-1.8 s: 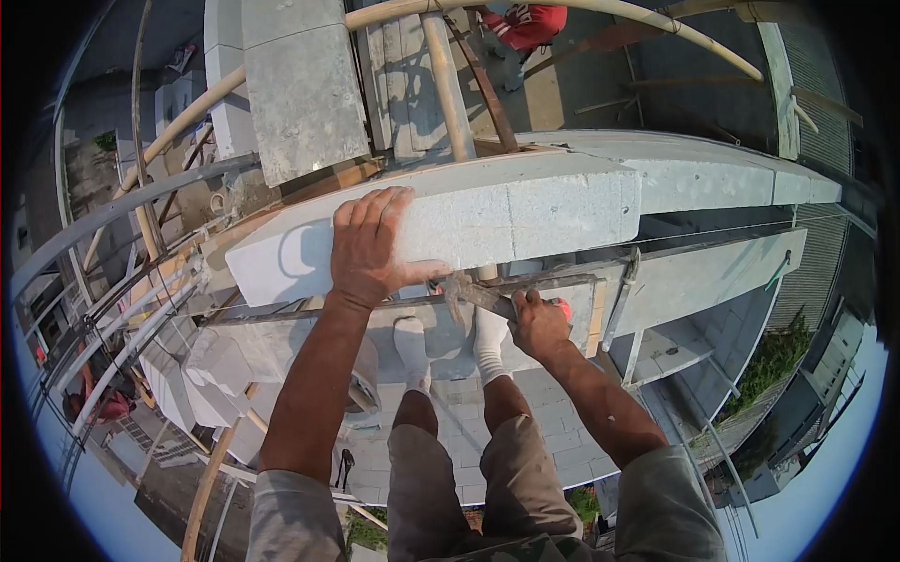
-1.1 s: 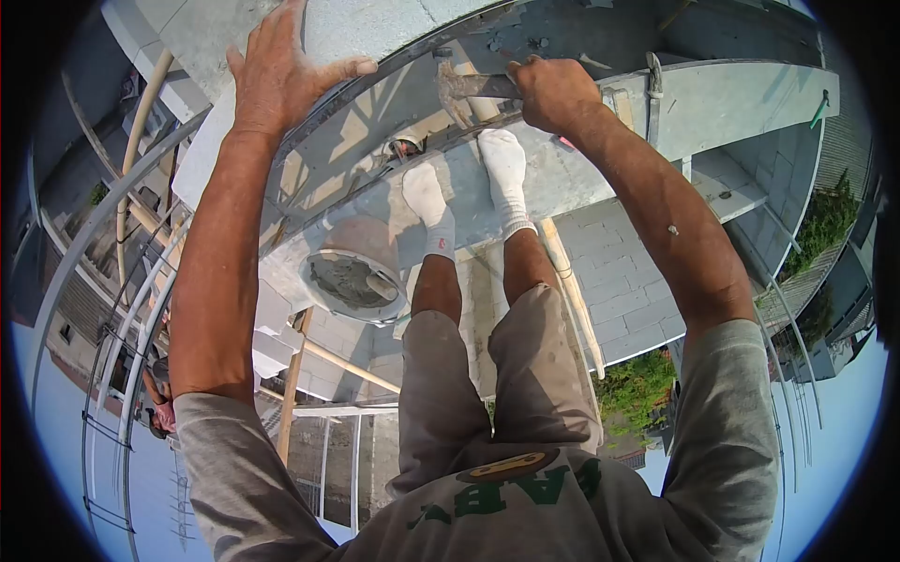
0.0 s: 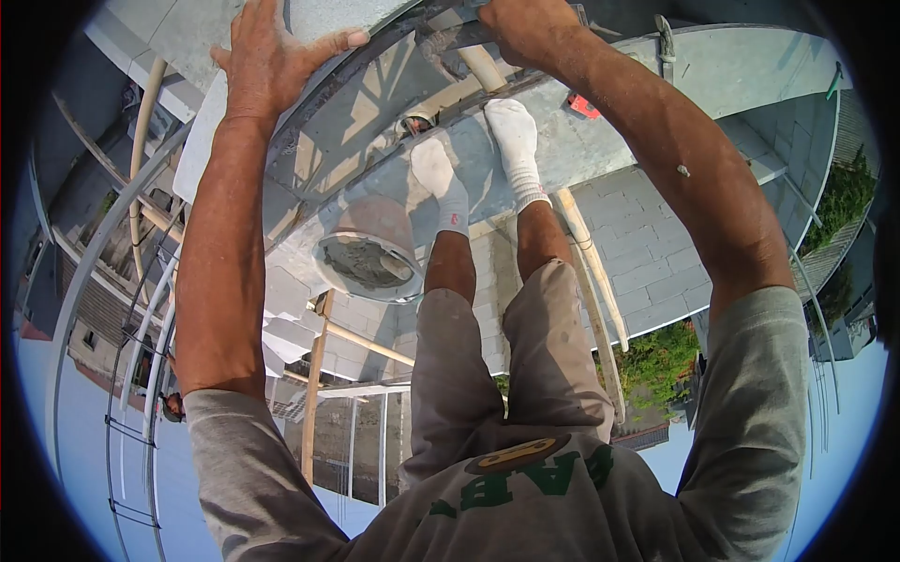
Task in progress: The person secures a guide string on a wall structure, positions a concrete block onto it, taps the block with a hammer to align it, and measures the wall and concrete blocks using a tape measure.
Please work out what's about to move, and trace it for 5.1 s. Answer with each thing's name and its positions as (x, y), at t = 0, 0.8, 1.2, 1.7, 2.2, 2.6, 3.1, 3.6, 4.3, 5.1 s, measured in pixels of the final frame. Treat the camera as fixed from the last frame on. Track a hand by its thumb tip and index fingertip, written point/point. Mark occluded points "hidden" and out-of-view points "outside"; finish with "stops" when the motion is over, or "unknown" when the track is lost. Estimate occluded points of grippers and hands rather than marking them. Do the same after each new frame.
metal claw hammer: (457, 38) (433, 65) (442, 105) (459, 95) (485, 49) (500, 75) (497, 63) (498, 45) (437, 61) (456, 103)
right hand: (509, 33)/(506, 25) (481, 50)/(467, 42) (480, 75)/(473, 70) (494, 70)/(486, 67) (525, 49)/(518, 43) (533, 58)/(530, 52) (540, 51)/(533, 43) (542, 52)/(536, 41) (473, 61)/(470, 58) (511, 122)/(507, 112)

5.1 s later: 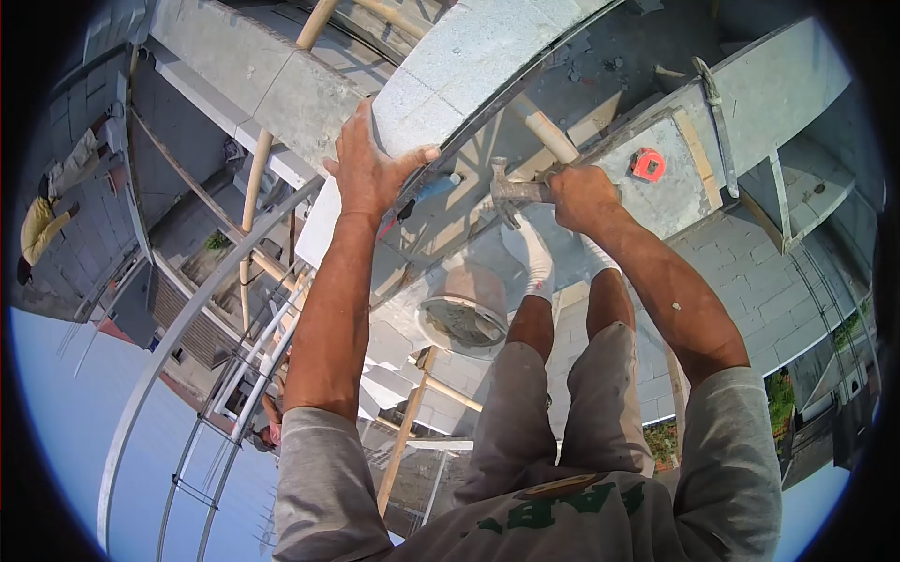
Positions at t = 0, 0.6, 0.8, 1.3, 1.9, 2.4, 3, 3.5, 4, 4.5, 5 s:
metal claw hammer: (522, 191) (524, 147) (520, 85) (553, 74) (558, 81) (461, 150) (359, 249) (379, 241) (417, 212) (447, 177) (465, 167)
left hand: (438, 157)/(365, 104) (447, 159)/(372, 106) (446, 159)/(370, 106) (282, 215)/(254, 233) (342, 260)/(329, 265) (342, 258)/(333, 268) (339, 259)/(331, 267) (341, 259)/(334, 269) (342, 258)/(332, 265) stops
right hand: (568, 203)/(565, 194) (545, 226)/(559, 203) (535, 145)/(556, 154) (564, 135)/(579, 140) (563, 140)/(571, 151) (476, 216)/(493, 216) (373, 279)/(396, 260) (397, 267)/(413, 249) (437, 245)/(438, 232) (471, 220)/(480, 210) (485, 223)/(494, 212)

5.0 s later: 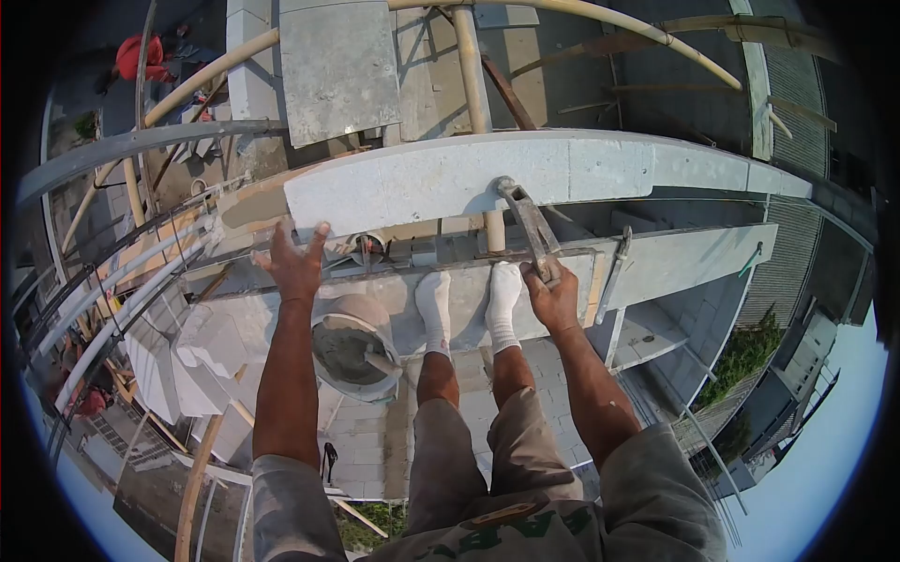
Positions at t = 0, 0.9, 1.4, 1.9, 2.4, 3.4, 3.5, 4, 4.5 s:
metal claw hammer: (533, 228) (602, 253) (620, 223) (624, 208) (619, 214) (617, 221) (618, 221) (621, 222) (611, 234)
left hand: (323, 233)/(279, 224) (539, 167)/(511, 113) (562, 176)/(546, 132) (563, 176)/(541, 134) (563, 180)/(540, 138) (565, 180)/(553, 138) (559, 182)/(552, 142) (560, 179)/(551, 138) (573, 177)/(550, 135)
right hand: (526, 274)/(532, 270) (590, 293)/(593, 293) (623, 263)/(628, 260) (624, 251)/(627, 250) (620, 255)/(625, 252) (623, 254)/(628, 258) (625, 255)/(630, 260) (627, 257)/(632, 260) (621, 271)/(628, 264)

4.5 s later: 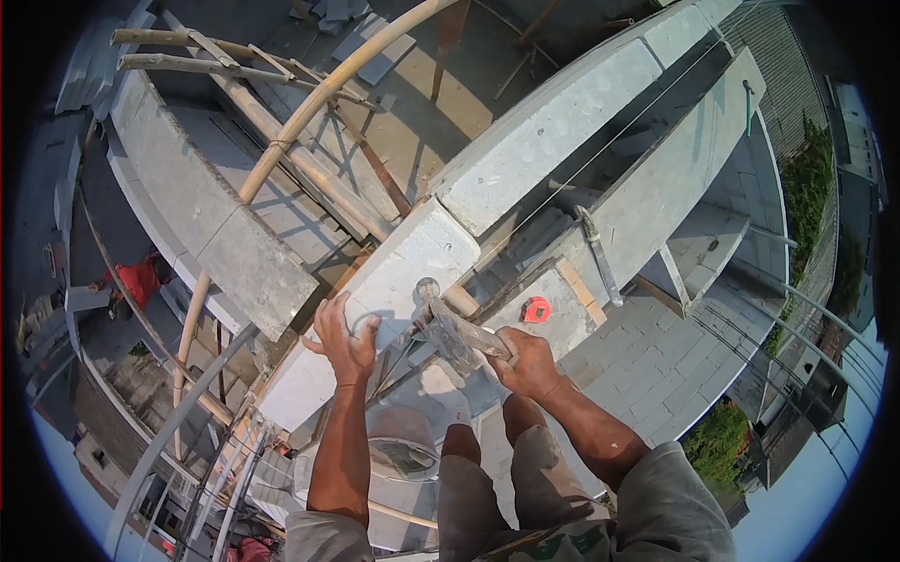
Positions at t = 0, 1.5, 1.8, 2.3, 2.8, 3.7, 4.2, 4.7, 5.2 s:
metal claw hammer: (457, 330) (545, 334) (564, 325) (555, 332) (557, 348) hidden hidden (545, 353) (545, 353)
left hand: (380, 318)/(345, 295) (375, 316)/(335, 291) (372, 316)/(330, 292) (366, 314)/(326, 290) (376, 349)/(330, 326) (419, 509)/(414, 494) (370, 535)/(358, 528) (372, 513)/(369, 509) (444, 452)/(441, 446)
right hand: (490, 358)/(497, 344) (537, 366)/(549, 367) (550, 345)/(564, 351) (543, 360)/(554, 360) (534, 395)/(542, 388) (479, 419)/(489, 405) (416, 487)/(419, 482) (468, 490)/(483, 476) (539, 342)/(543, 313)

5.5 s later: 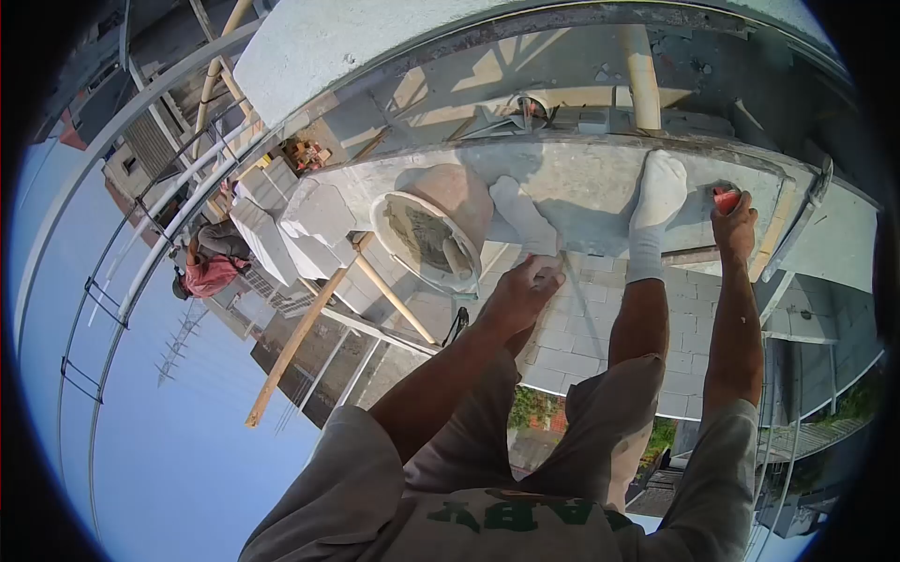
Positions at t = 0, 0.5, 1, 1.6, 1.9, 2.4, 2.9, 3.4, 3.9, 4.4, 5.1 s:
red tape measure: (726, 201) (535, 273) (388, 279) (330, 272) (324, 292) (274, 211) (227, 119) (238, 132) (230, 135) (223, 138) (237, 135)
left hand: (560, 279)/(551, 265) (530, 282)/(527, 258) (365, 258)/(392, 238) (312, 247)/(333, 236) (262, 206)/(283, 191) (242, 177)/(260, 160) (235, 158)/(247, 145) (234, 154)/(248, 145) (232, 161)/(244, 149) (229, 166)/(237, 156) (231, 167)/(239, 156)
right hand: (718, 209)/(738, 193) (517, 298)/(531, 235) (350, 274)/(377, 265) (307, 291)/(318, 243) (405, 297)/(374, 223) (478, 138)/(463, 65) (375, 49)/outside (359, 76)/(337, 21) (356, 75)/(341, 19) (359, 72)/(342, 20) (379, 66)/(365, 8)

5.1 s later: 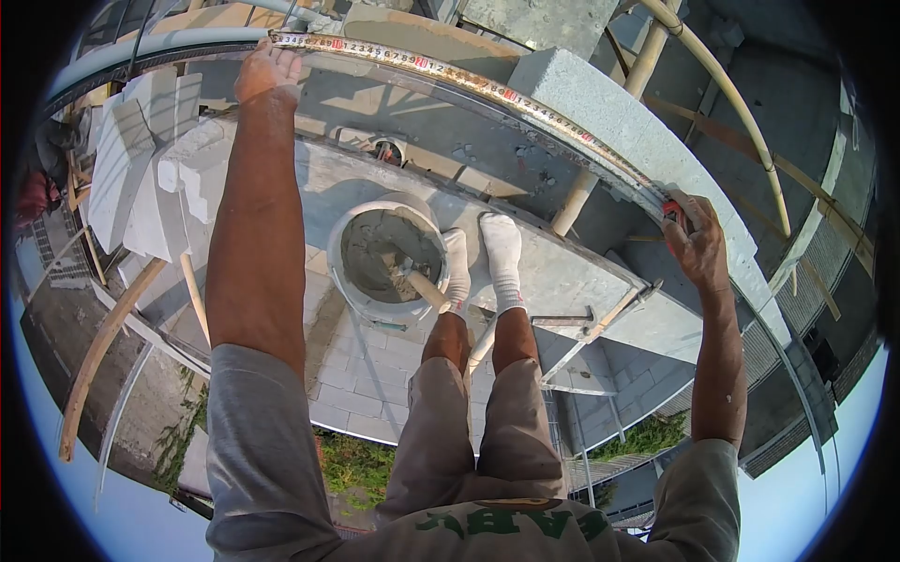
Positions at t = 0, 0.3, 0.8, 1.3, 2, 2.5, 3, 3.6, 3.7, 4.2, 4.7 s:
red tape measure: (675, 215) (675, 214) (675, 215) (673, 221) (679, 221) (677, 222) (679, 222) (681, 227) (682, 226) (686, 332) (688, 437)
left hand: (260, 42)/(268, 36) (262, 44)/(268, 40) (267, 46)/(271, 38) (268, 56)/(274, 51) (280, 249)/(288, 241) (301, 263)/(309, 255) (332, 275)/(335, 266) (344, 283)/(347, 272) (346, 282)/(349, 271) (323, 326)/(327, 313) (349, 428)/(352, 403)
right hand: (671, 227)/(675, 193) (671, 226)/(674, 194) (671, 224)/(674, 192) (672, 225)/(674, 191) (673, 224)/(674, 190) (673, 225)/(675, 193) (673, 221)/(675, 190) (675, 224)/(675, 191) (675, 224)/(676, 191) (685, 325)/(674, 308) (691, 429)/(683, 411)

